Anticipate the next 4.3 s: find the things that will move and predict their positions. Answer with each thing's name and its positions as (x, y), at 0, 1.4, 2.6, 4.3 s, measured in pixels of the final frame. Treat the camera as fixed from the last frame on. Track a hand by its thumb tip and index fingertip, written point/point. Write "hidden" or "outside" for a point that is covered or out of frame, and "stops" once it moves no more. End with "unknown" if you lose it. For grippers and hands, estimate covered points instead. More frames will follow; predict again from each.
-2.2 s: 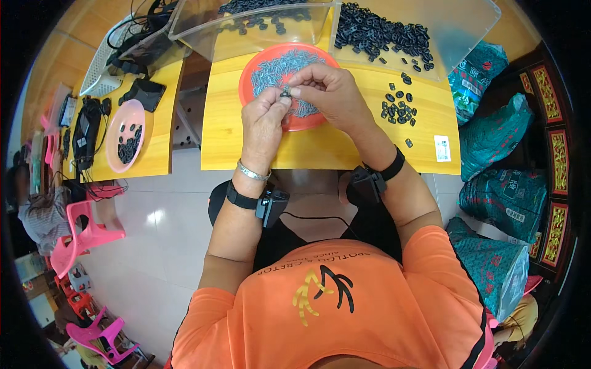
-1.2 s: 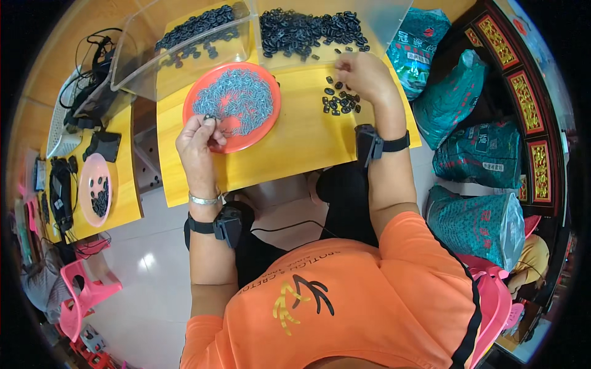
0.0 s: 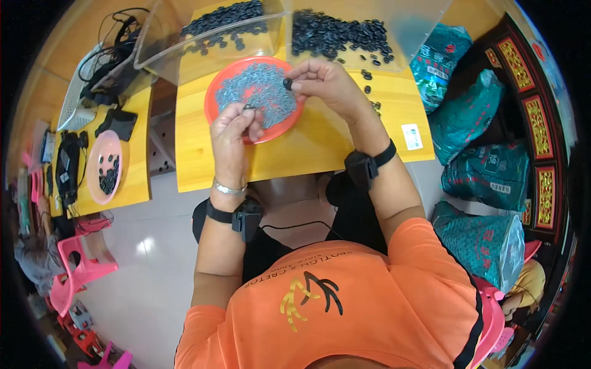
small black plastic slider insert: (249, 107) (238, 104) (240, 106) (252, 111)
black oval plastic shell: (288, 84) (252, 106) stops
left hand: (248, 109)/(255, 114) (234, 109)/(240, 111) (236, 109)/(245, 111) (253, 115)/(259, 123)
right hand: (295, 86)/(290, 78) (255, 116)/(246, 103) (263, 106)/(261, 100) (263, 109)/(256, 103)

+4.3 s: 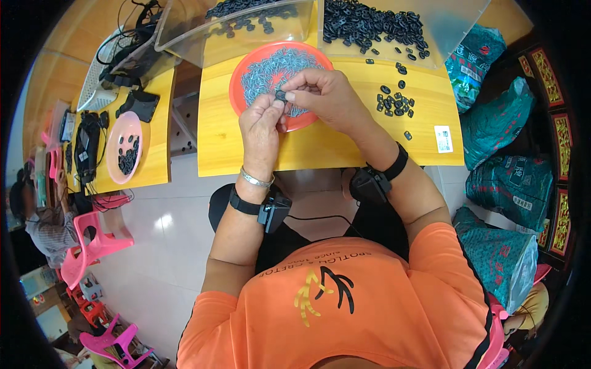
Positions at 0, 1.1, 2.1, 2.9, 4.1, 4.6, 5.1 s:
red plastic bowl of small springs: (282, 85) (282, 85) (282, 85) (282, 85) (266, 99) (270, 98) (288, 92)
black oval plastic shell: hidden hidden hidden (326, 64) (360, 74) stops
left hand: (279, 102)/(285, 112) (277, 97)/(287, 108) (261, 89)/(274, 97) (271, 96)/(280, 105) (217, 94)/(226, 97) (218, 91)/(225, 91) (231, 88)/(235, 87)
right hand: (289, 97)/(283, 91) (288, 105)/(280, 96) outside (324, 72)/(321, 59) (369, 64)/(369, 58) (368, 60)/(369, 53) (370, 64)/(369, 65)

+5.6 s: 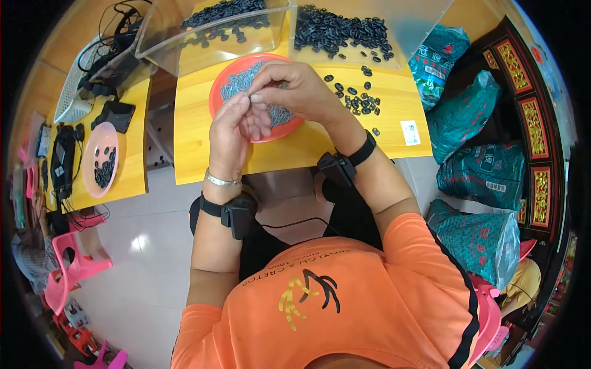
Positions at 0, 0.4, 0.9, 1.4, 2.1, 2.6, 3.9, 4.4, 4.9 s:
small black plastic slider insert: (249, 97) (257, 105) (247, 99) (242, 99) (253, 102) (235, 98) (244, 101) (255, 105) (256, 103)
left hand: (244, 97)/(260, 104) (250, 102)/(260, 107) (246, 102)/(249, 109) (241, 102)/(243, 108) (250, 104)/(250, 110) (236, 101)/(241, 103) (242, 105)/(245, 108) (251, 109)/(250, 115) (254, 109)/(254, 116)
right hand: (261, 96)/(256, 91) (266, 108)/(259, 102) (265, 100)/(262, 96) (269, 104)/(270, 100) (263, 97)/(257, 89) (259, 102)/(254, 96) (262, 94)/(255, 89) (265, 104)/(256, 102) (263, 96)/(256, 93)

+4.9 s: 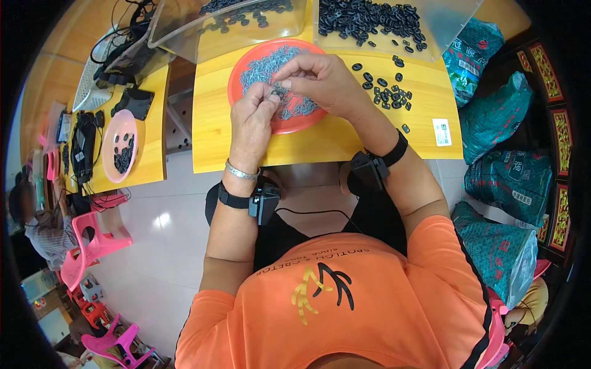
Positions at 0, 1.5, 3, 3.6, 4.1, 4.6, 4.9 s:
black oval plastic shell: (356, 66) (356, 66) (271, 84) (275, 81) (276, 82) (273, 89) (273, 89)
small black plastic slider insert: (277, 91) (266, 90) (259, 89) (271, 92) stops
left hand: (275, 98)/(275, 105) (265, 93)/(269, 97) (252, 91)/(259, 92) (268, 96)/(270, 102) stops
right hand: (284, 84)/(277, 81) (360, 66)/(359, 61) (278, 90)/(269, 82) (284, 82)/(276, 75) (286, 85)/(278, 79) (282, 91)/(275, 85) (277, 101)/(270, 86)

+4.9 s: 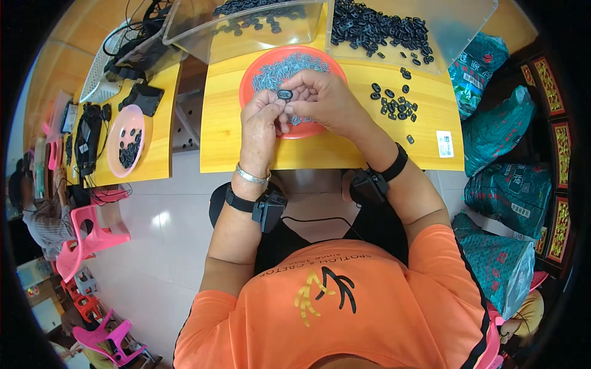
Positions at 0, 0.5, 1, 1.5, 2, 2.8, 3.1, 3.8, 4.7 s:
small black plastic slider insert: hidden hidden hidden hidden hidden hidden (360, 53) (285, 92) (284, 95)
left hand: (279, 101)/(281, 108) (278, 96)/(286, 106) (277, 96)/(290, 105) (274, 99)/(285, 113) (264, 90)/(276, 99) (274, 90)/(283, 102) (281, 94)/(290, 102) stops
right hand: (288, 107)/(282, 91) (288, 109)/(281, 93) (291, 105)/(283, 92) (287, 108)/(282, 100) (287, 7)/outside (403, 53)/(406, 52) (367, 52)/(368, 57) (292, 90)/(290, 92) (290, 97)/(291, 99)

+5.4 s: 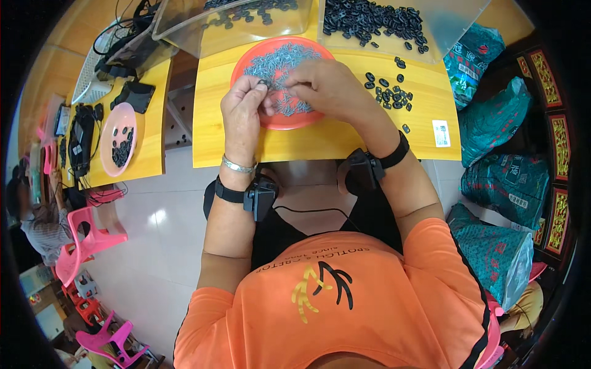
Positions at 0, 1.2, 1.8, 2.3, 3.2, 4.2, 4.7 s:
right hand: (290, 88)/(286, 84) (286, 79)/(293, 82) (284, 79)/(289, 82) (280, 88)/(276, 88) (282, 80)/(287, 84) stops

